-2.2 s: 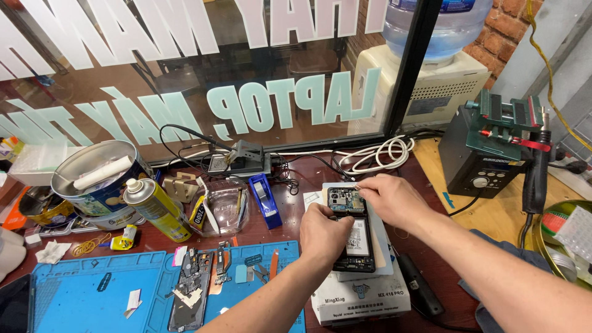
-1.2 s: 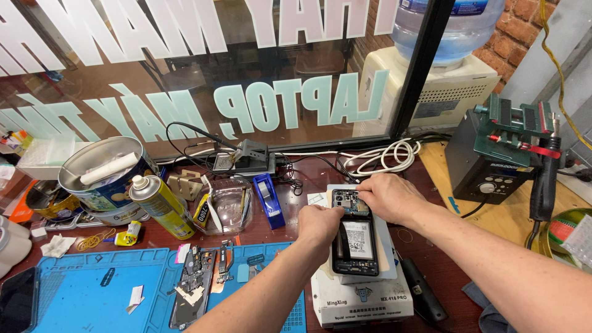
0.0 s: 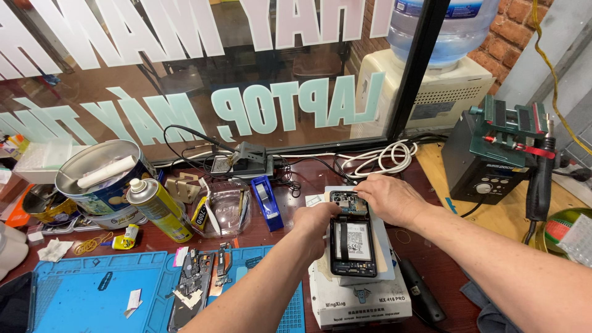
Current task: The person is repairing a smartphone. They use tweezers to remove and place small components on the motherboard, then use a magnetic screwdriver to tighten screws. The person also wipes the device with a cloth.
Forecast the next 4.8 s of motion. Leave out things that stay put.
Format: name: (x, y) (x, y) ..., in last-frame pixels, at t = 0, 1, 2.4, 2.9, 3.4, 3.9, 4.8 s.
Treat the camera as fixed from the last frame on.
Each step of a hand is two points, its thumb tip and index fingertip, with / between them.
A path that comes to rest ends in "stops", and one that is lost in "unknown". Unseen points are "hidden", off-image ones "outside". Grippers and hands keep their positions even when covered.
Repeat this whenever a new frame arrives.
small green phone motherboard: (349, 203) (345, 207) (234, 220) (147, 259) (156, 250) (148, 256) (148, 256)
metal tweezers: hidden (370, 214) (300, 215) (292, 212) (306, 210) (386, 201) (380, 211)
left hand: (338, 208)/(336, 213) (334, 209)/(334, 214) (254, 225)/(216, 216) (159, 267)/(126, 259) (167, 258)/(138, 257) (250, 224)/(251, 222) (335, 194)/(336, 191)
right hand: (362, 193)/(356, 191) (358, 220)/(358, 210) (275, 231)/(280, 206) (270, 223)/(271, 213) (284, 219)/(284, 212) (370, 210)/(369, 207) (365, 216)/(361, 214)

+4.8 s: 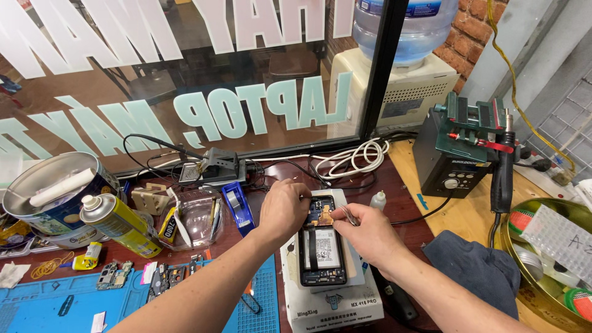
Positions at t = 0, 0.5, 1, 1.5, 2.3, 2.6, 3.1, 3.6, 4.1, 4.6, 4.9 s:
opened black smartphone frame with battery: (321, 241) (321, 241) (321, 241) (321, 241) (321, 241) (321, 241) (319, 242) (320, 238) (312, 217) (310, 209) (303, 198)
metal tweezers: (351, 216) (349, 210) (318, 241) (282, 278) (362, 221) (359, 223) (354, 227) (354, 228) (354, 226) (354, 220) (350, 218)
left hand: (306, 200)/(307, 198) (295, 193)/(296, 196) (214, 267)/(215, 271) (160, 281)/(153, 288) (181, 239)/(180, 236) (283, 228)/(284, 229) (306, 248)/(292, 238) (311, 244)/(303, 243) (302, 226)/(300, 225) (294, 219)/(303, 212) (289, 217)/(297, 206)
right hand: (335, 223)/(332, 220) (337, 207)/(334, 223) (261, 224)/(257, 238) (247, 225)/(245, 239) (349, 196)/(341, 201) (346, 219)/(343, 228) (338, 244)/(341, 233) (339, 243)/(342, 232) (340, 233)/(343, 243) (338, 226)/(335, 228) (333, 225)/(330, 223)

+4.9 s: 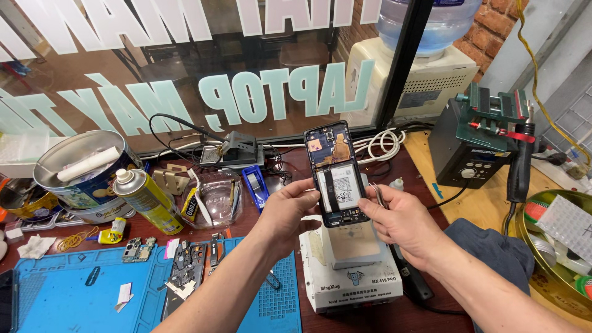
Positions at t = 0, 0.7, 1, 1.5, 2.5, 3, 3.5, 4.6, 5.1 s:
opened black smartphone frame with battery: (336, 174) (336, 172) (336, 170) (335, 175) (334, 177) (338, 185) (322, 227) (316, 239) (316, 240)
metal tweezers: (379, 196) (380, 197) (380, 194) (379, 194) (379, 197) (380, 199) (365, 183) (339, 196) (339, 197)
left hand: (318, 194)/(325, 184) (317, 190)/(324, 180) (316, 189)/(323, 178) (316, 191)/(323, 182) (315, 193)/(322, 185) (316, 193)/(323, 188) (328, 211)/(325, 198) (322, 224)/(308, 200) (322, 224)/(309, 200)
right hand: (362, 203)/(358, 202) (362, 201)/(355, 200) (363, 199)/(356, 199) (363, 197)/(355, 196) (361, 200)/(356, 201) (363, 205)/(358, 207) (361, 188)/(352, 187) (340, 203)/(340, 198) (339, 201)/(339, 197)

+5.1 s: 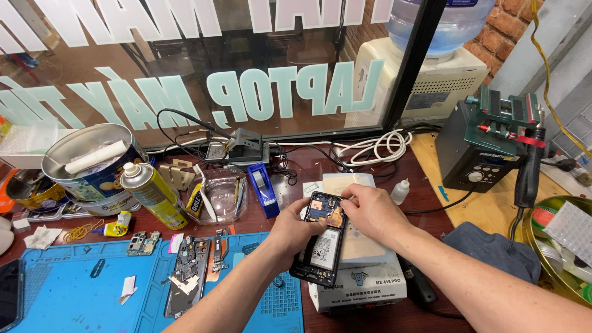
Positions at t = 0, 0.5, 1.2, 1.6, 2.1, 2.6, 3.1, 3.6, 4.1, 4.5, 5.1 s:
opened black smartphone frame with battery: (320, 240) (321, 239) (320, 239) (320, 239) (323, 224) (349, 216) stops
metal tweezers: (344, 197) (343, 197) (342, 198) (342, 197) (394, 193) (419, 210) (333, 184) (246, 225) hidden hidden hidden
black CJ-2 electric screwdriver tool: (418, 282) (418, 282) (418, 282) (418, 282) (418, 282) (418, 282) (418, 282) (418, 282) (410, 268) (431, 221) (437, 211)
left hand: (327, 224)/(314, 200) (327, 225)/(313, 200) (327, 223)/(312, 200) (327, 224)/(313, 200) (324, 216)/(320, 189) (338, 213)/(328, 194) (331, 192)/(327, 191) (249, 236)/(240, 237) (263, 214)/(254, 213) (328, 174)/(330, 174) (324, 144)/(331, 146)
right hand: (344, 202)/(344, 197) (344, 203)/(345, 196) (344, 204)/(345, 198) (344, 203)/(344, 196) (390, 196)/(387, 202) (405, 193)/(401, 192) (336, 165)/(334, 172) (410, 250)/(419, 248) (404, 274)/(416, 261) (413, 195)/(412, 214) (379, 179)/(360, 204)

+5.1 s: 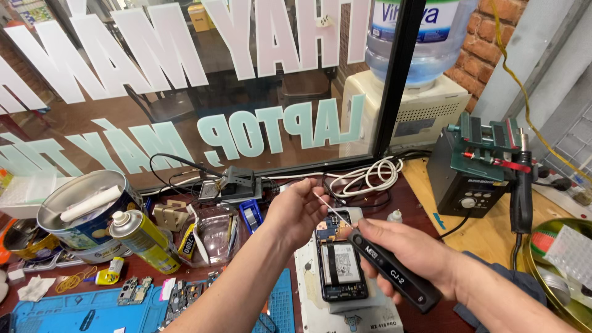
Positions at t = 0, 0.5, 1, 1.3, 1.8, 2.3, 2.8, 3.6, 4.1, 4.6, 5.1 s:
black CJ-2 electric screwdriver tool: (392, 270) (391, 274) (422, 249) (416, 248) (413, 244) (414, 229) (409, 223) (401, 226) (399, 228) (398, 225) (398, 221)
left hand: (312, 181)/(318, 182) (319, 190)/(324, 191) (346, 252)/(303, 211) (356, 275)/(310, 229) (357, 276)/(309, 225) (358, 278)/(307, 226) (357, 277)/(310, 226) (355, 275)/(313, 228) (356, 276)/(310, 225) stops
right hand: (363, 216)/(349, 241) (358, 228)/(344, 228) (379, 225)/(373, 210) (378, 232)/(365, 215) (375, 230)/(362, 214) (379, 221)/(361, 211) (378, 221)/(358, 213) (369, 223)/(353, 212) stops

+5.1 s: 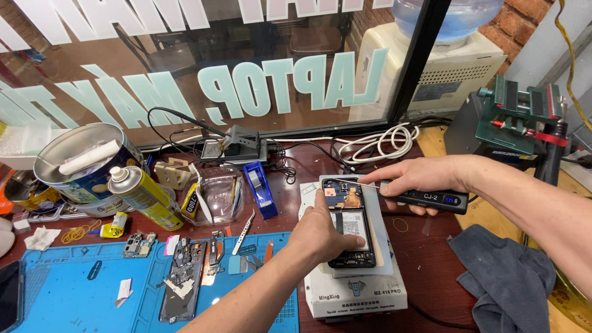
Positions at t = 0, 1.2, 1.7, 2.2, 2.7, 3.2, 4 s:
black CJ-2 electric screwdriver tool: (423, 196) (421, 180) (427, 188) (426, 194) (415, 199) (410, 208) (418, 194)
right hand: (383, 194)/(363, 182) (380, 185)/(355, 176) (385, 188)/(361, 179) (384, 191)/(363, 182) (375, 195)/(353, 183) (369, 199)/(348, 183) (378, 193)/(359, 180)

